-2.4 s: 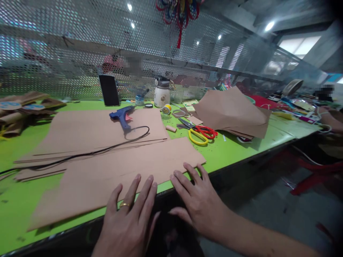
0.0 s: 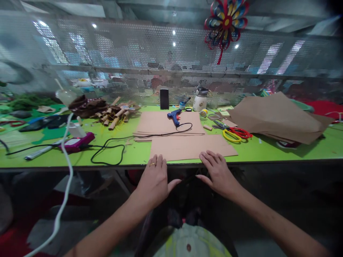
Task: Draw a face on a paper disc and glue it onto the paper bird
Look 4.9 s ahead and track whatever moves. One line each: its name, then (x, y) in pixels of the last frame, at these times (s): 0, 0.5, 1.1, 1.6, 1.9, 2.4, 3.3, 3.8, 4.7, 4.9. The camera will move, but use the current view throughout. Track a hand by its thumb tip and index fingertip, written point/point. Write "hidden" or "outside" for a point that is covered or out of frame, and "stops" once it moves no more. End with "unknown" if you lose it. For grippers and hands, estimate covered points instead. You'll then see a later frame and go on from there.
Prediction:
folded brown paper sheet: (192, 147) (193, 144) (193, 144) (193, 144) (193, 144) (193, 144) (193, 144) (187, 128) (196, 135) (197, 136)
red and black utility knife: hidden hidden hidden hidden hidden hidden hidden (236, 125) (252, 167) (254, 169)
yellow-handled scissors: (228, 133) (228, 133) (228, 133) (228, 133) (228, 133) (227, 130) (234, 125) (239, 121) stops
red-handled scissors: (237, 132) (237, 132) (237, 132) (237, 132) (237, 132) (231, 126) (239, 123) (245, 120) stops
left hand: (178, 179)/(165, 159) (167, 175)/(157, 159) (163, 178)/(155, 158) (187, 153)/(184, 154) (198, 153)/(198, 152) (196, 154)/(200, 150) (203, 149)/(201, 150) (205, 149)/(202, 148) (207, 150)/(204, 151) (208, 150)/(205, 152)
right hand: (198, 174)/(199, 156) (198, 175)/(199, 156) (224, 164)/(224, 151) (213, 162)/(219, 151) (219, 146)/(219, 144) (229, 130)/(229, 128) unknown

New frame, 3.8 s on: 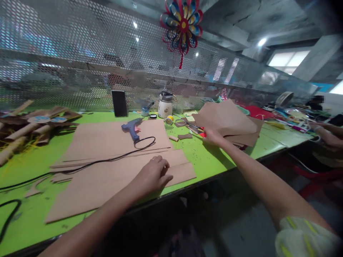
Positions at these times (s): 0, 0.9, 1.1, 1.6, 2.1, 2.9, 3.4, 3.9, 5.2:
folded brown paper sheet: (128, 180) (143, 194) (144, 195) (138, 202) (137, 203) (140, 204) (142, 207) (141, 207) (137, 214)
red and black utility knife: (202, 134) (220, 187) (221, 189) (220, 187) (220, 187) (223, 188) (223, 180) (225, 186) (221, 191)
left hand: (171, 175)/(167, 173) (173, 175)/(170, 178) (174, 175)/(171, 178) (176, 175)/(175, 176) (182, 179)/(184, 177) (179, 176)/(179, 175) (180, 182)/(174, 179) (177, 176)/(173, 177) (181, 181)/(184, 179)
right hand: (203, 137)/(203, 134) (223, 192)/(214, 183) (224, 194)/(214, 185) (222, 194)/(214, 184) (221, 192)/(213, 184) (225, 192)/(218, 182) (226, 185)/(222, 182) (221, 179)/(214, 181) (222, 199)/(213, 192)

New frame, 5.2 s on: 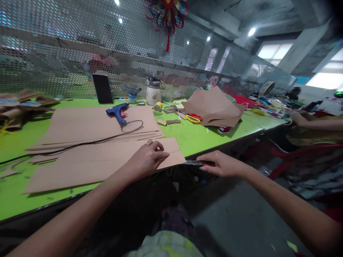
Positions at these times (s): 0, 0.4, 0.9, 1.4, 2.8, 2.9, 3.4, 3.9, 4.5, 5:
folded brown paper sheet: (111, 163) (111, 163) (111, 164) (112, 163) (120, 161) stops
red and black utility knife: (202, 163) (198, 163) (197, 167) (192, 166) (192, 162) (192, 163) (191, 163) (192, 163) (190, 166) (187, 165)
left hand: (166, 157)/(169, 157) (166, 157)/(170, 156) (166, 157)/(170, 156) (166, 156)/(169, 156) (144, 164)/(151, 161) stops
right hand: (202, 169)/(195, 165) (196, 169)/(192, 164) (196, 172)/(195, 172) (189, 171)/(192, 172) (190, 166)/(193, 167) (190, 166)/(193, 167) (188, 166)/(193, 167) (191, 167)/(194, 168) (188, 170)/(190, 170) (186, 170)/(185, 170)

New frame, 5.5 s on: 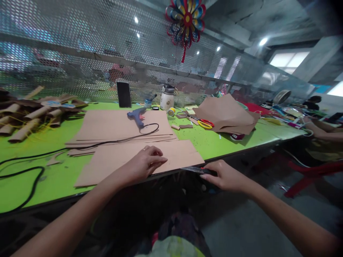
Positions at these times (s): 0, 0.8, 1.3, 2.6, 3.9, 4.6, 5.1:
folded brown paper sheet: (142, 159) (144, 163) (140, 162) (149, 160) stops
red and black utility knife: (202, 171) (199, 171) (199, 168) (203, 168) (198, 170) (193, 173) (187, 175)
left hand: (163, 164)/(168, 163) (166, 163)/(166, 167) (156, 163)/(163, 160) (166, 165)/(171, 164) stops
right hand: (202, 176)/(203, 176) (200, 175)/(198, 173) (201, 174)/(201, 172) (202, 172)/(202, 172) (197, 176)/(197, 174) (191, 179)/(190, 176) (185, 181)/(183, 178)

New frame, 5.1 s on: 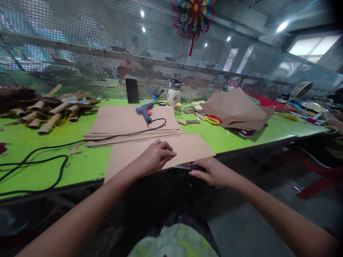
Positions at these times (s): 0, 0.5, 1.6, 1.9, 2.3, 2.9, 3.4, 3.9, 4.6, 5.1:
folded brown paper sheet: (160, 153) (164, 153) (170, 152) (170, 153) (170, 153) (171, 153) (172, 152) stops
red and black utility knife: (193, 168) (196, 167) (198, 167) (199, 169) (193, 169) (188, 170) (183, 172) (180, 172) (174, 175) (171, 176)
left hand: (174, 158)/(178, 157) (179, 155)/(181, 156) (154, 163)/(160, 161) stops
right hand: (191, 173)/(189, 170) (193, 173)/(192, 171) (195, 173)/(194, 171) (195, 175)/(195, 173) (191, 175)/(191, 171) (186, 176)/(187, 174) (182, 178)/(181, 174) (179, 178)/(179, 174) (172, 181)/(173, 177) (168, 182)/(168, 177)

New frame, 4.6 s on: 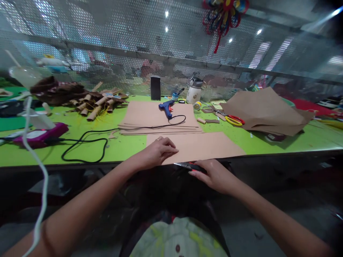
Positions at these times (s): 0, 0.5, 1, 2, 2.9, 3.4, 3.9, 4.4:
folded brown paper sheet: (193, 147) (194, 146) (194, 147) (190, 147) (190, 146) (191, 146) (199, 149) (201, 150)
red and black utility knife: (193, 167) (190, 168) (186, 169) (185, 168) (183, 168) (187, 167) (199, 174) (197, 176)
left hand: (176, 154)/(180, 154) (175, 154)/(179, 153) (175, 154)/(179, 154) (162, 154)/(170, 155) (161, 154)/(170, 154) (166, 154)/(172, 154) (173, 154)/(173, 145) (173, 154)/(172, 134)
right hand: (191, 172)/(190, 169) (187, 173)/(187, 169) (183, 173)/(184, 171) (184, 173)/(185, 172) (182, 173)/(184, 172) (187, 173)/(186, 169) (199, 180)/(197, 176) (197, 183)/(197, 180)

